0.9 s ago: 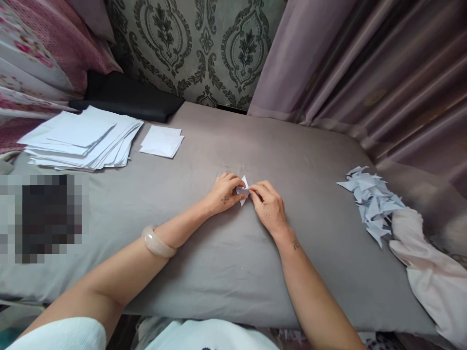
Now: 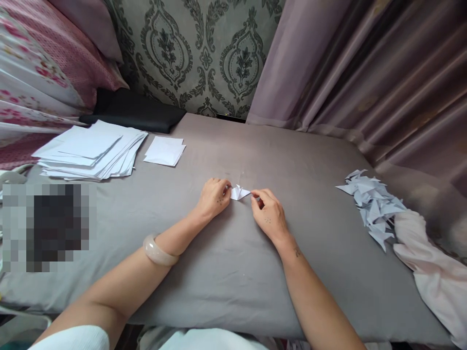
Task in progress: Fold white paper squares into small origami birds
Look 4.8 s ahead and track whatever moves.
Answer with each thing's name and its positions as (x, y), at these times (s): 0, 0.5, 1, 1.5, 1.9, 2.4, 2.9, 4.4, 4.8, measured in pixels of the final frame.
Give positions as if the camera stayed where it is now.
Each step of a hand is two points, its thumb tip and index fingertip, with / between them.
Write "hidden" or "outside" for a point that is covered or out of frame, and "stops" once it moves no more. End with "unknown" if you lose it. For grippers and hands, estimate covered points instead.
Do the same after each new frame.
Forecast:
left hand: (229, 189)/(232, 188) (236, 199)/(242, 193) (240, 196)/(243, 197) stops
right hand: (254, 199)/(249, 194) (248, 199)/(243, 199) (249, 200)/(246, 200) (249, 200)/(246, 199) (248, 200)/(245, 200) (243, 192)/(243, 199) (244, 196)/(244, 200) stops

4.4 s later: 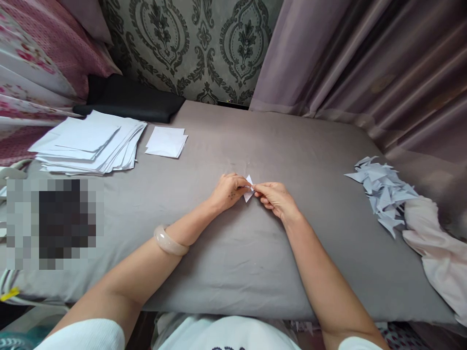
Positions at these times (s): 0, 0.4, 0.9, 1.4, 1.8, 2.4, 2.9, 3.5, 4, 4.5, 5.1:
white origami bird: (249, 189) (249, 189) (250, 189) (251, 189) (249, 189) (249, 189) (250, 191) (236, 176) (238, 179) (247, 181) (251, 185)
left hand: (248, 188)/(253, 191) (249, 189)/(253, 190) (249, 189)/(253, 190) (249, 187)/(253, 188) (249, 188)/(253, 188) (248, 188)/(253, 189) (253, 188)/(253, 190) (235, 167)/(237, 168) (230, 166)/(230, 159) (231, 176)/(234, 175) (240, 182)/(243, 181)
right hand: (252, 187)/(255, 191) (253, 189)/(256, 192) (253, 188)/(258, 192) (263, 192)/(257, 186) (257, 189)/(253, 188) (257, 190)/(253, 188) (258, 189)/(254, 189) (261, 187)/(257, 180) (262, 187)/(257, 181) (259, 189)/(253, 185) (258, 190)/(250, 187)

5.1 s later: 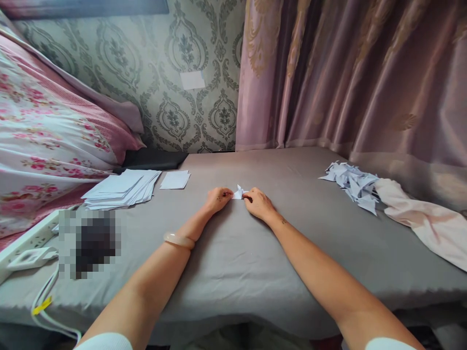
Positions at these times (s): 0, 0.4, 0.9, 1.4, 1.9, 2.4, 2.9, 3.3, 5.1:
white origami bird: (239, 193) (239, 193) (244, 190) (241, 192) (277, 162) (285, 160) stops
left hand: (231, 196)/(234, 196) (232, 198)/(240, 198) (229, 198)/(243, 197) (227, 195)/(236, 197) (228, 193)/(236, 195) (231, 192)/(238, 195) (232, 192)/(236, 194) (232, 194)/(231, 191) (164, 176)/(161, 180)
right hand: (246, 199)/(240, 198) (244, 200)/(238, 200) (246, 199)/(242, 199) (243, 195)/(244, 197) (279, 164)/(280, 166) (284, 162)/(289, 161) (280, 178)/(281, 177) (262, 199)/(261, 194) (264, 199)/(262, 197)

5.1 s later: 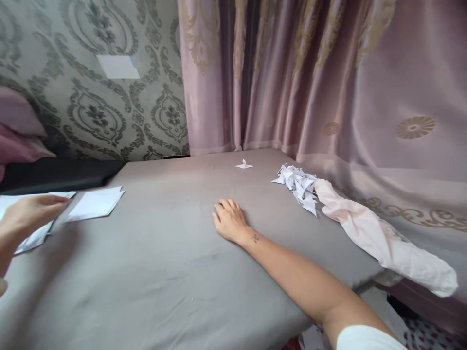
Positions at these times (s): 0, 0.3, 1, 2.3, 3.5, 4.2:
white paper square: hidden hidden hidden hidden outside (183, 206)
small bunch of white paper squares: hidden hidden hidden hidden outside (171, 209)
left hand: (65, 203)/(65, 208) (31, 208)/(39, 206) (110, 208)/(98, 199) outside outside (163, 202)/(163, 206)
right hand: (213, 214)/(213, 210) (215, 212)/(214, 208) (213, 211)/(214, 205) (214, 212)/(216, 204) (213, 210)/(215, 204) (205, 197)/(200, 206)

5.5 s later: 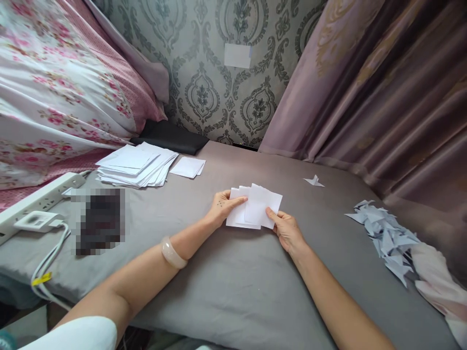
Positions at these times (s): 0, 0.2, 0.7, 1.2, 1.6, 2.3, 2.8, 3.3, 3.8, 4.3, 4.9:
white paper square: (264, 206) (262, 205) (269, 204) (268, 202) (263, 203) (259, 218) stops
small bunch of white paper squares: (242, 209) (237, 208) (247, 207) (222, 181) (194, 165) stops
left hand: (249, 198)/(243, 198) (245, 191)/(241, 196) (239, 185)/(244, 196) (223, 174)/(218, 174) (199, 159)/(191, 152) (246, 223)/(251, 224) (247, 229)/(250, 230) (244, 216)/(239, 224) stops
right hand: (265, 208)/(265, 211) (262, 207)/(264, 211) (268, 207)/(271, 219) (275, 206)/(273, 216) (271, 207)/(270, 206) (274, 221)/(268, 220) (270, 239)/(264, 237) (269, 223)/(271, 234) stops

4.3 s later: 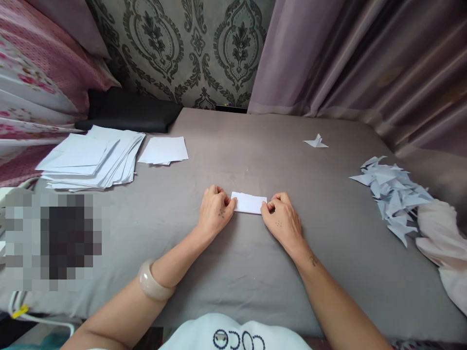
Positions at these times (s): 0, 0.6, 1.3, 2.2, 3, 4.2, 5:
white paper square: (249, 203) (249, 203) (249, 203) (250, 207) (249, 206) (262, 209) (259, 203)
left hand: (233, 199)/(228, 208) (233, 198)/(228, 207) (233, 199)/(229, 207) (235, 209)/(239, 207) (225, 211)/(238, 209) (253, 216)/(262, 214) (253, 205)/(250, 211)
right hand: (265, 203)/(268, 213) (264, 204)/(268, 213) (265, 204)/(266, 204) (237, 229)/(243, 212) (263, 230)/(264, 218) (264, 216)/(265, 225) (266, 207)/(265, 215)

